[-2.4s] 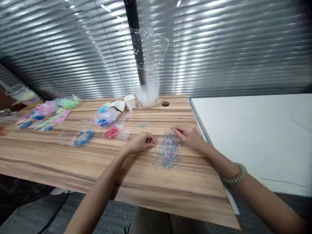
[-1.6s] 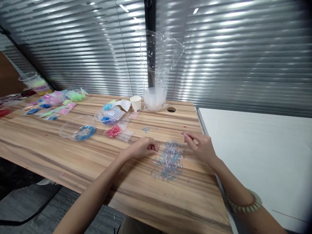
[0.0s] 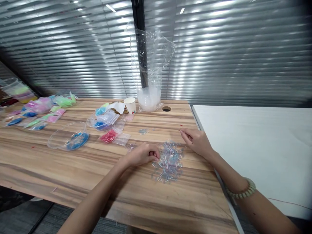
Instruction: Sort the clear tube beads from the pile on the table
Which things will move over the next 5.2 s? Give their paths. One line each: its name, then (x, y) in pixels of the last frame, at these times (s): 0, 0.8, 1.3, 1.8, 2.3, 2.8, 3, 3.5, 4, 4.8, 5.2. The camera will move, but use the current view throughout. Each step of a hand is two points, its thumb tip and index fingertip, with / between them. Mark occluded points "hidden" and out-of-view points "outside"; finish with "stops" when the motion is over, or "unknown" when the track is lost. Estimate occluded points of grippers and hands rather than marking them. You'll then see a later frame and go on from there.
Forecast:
left hand: (155, 159)/(158, 160) (153, 157)/(156, 158) (154, 156)/(156, 156) (154, 153)/(157, 154) (157, 156)/(160, 149) (148, 161)/(153, 152) (153, 165)/(155, 158) (142, 151)/(143, 153) (150, 153)/(150, 153) (156, 159)/(158, 162) (155, 159)/(157, 161)
right hand: (183, 132)/(179, 133) (183, 134)/(178, 135) (182, 134)/(178, 136) (177, 135)/(174, 136) (184, 132)/(180, 134) (182, 135)/(178, 137) (179, 137)/(176, 139) (177, 140)/(173, 141) (178, 140)/(175, 141) stops

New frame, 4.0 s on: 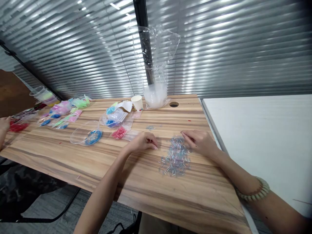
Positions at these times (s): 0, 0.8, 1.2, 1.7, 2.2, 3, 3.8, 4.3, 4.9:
left hand: (158, 148)/(157, 148) (163, 154)/(165, 157) (163, 154)/(164, 155) (146, 146)/(149, 148) (160, 162)/(161, 163) (159, 155)/(163, 155) (155, 146)/(158, 148) (152, 135)/(153, 136) (150, 132)/(151, 132)
right hand: (185, 135)/(182, 137) (186, 135)/(182, 137) (186, 134)/(183, 136) (185, 136)/(182, 137) (185, 136)/(181, 137) (183, 137)/(180, 138) (183, 138)/(179, 138) (181, 139)/(179, 143) (180, 140)/(178, 144)

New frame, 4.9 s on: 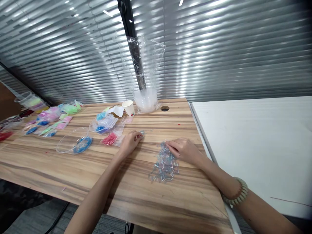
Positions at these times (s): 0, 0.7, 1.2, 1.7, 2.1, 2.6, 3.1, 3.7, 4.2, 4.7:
left hand: (141, 137)/(143, 137) (142, 138)/(143, 138) (142, 140)/(144, 139) (144, 140)/(146, 140) (145, 141)/(146, 140) (147, 142)/(147, 141) (147, 143)/(146, 144) (156, 157)/(156, 154) (159, 159)/(162, 156) (159, 161)/(162, 159)
right hand: (169, 145)/(168, 148) (169, 145)/(169, 147) (169, 144)/(169, 147) (169, 145)/(168, 148) (169, 145)/(168, 148) (170, 144)/(169, 147) (173, 141)/(171, 144) (175, 139)/(171, 140) stops

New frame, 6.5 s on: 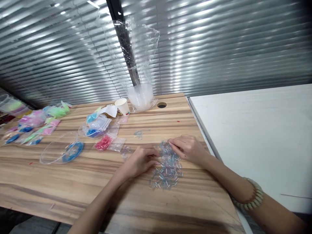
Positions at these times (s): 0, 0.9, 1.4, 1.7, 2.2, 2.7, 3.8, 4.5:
left hand: (160, 163)/(162, 160) (146, 145)/(147, 145) (145, 145)/(146, 144) (156, 158)/(157, 157) (136, 159)/(139, 162) (158, 197)/(160, 172) (115, 192)/(113, 169) (116, 152)/(116, 140)

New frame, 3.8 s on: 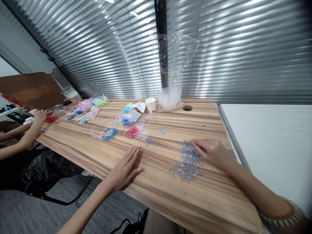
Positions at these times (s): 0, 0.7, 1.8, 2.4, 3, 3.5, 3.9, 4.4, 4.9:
left hand: (140, 169)/(141, 150) (142, 139)/(142, 130) (169, 192)/(176, 166) (163, 202)/(171, 171) (160, 188)/(164, 157) (169, 170)/(174, 146) (169, 171)/(179, 156) (169, 172)/(179, 155) (177, 180)/(187, 158)

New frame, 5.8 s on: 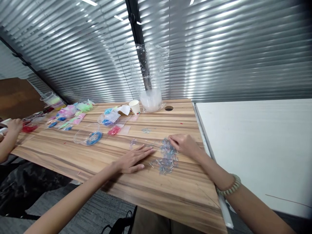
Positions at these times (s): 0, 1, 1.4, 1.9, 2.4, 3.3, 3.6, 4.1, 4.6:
left hand: (145, 168)/(154, 151) (152, 152)/(159, 138) (150, 153)/(156, 138) (154, 143)/(158, 130) (155, 136)/(159, 128) (148, 151)/(155, 139) (148, 142)/(153, 133) (145, 137)/(146, 128) (144, 143)/(145, 134)

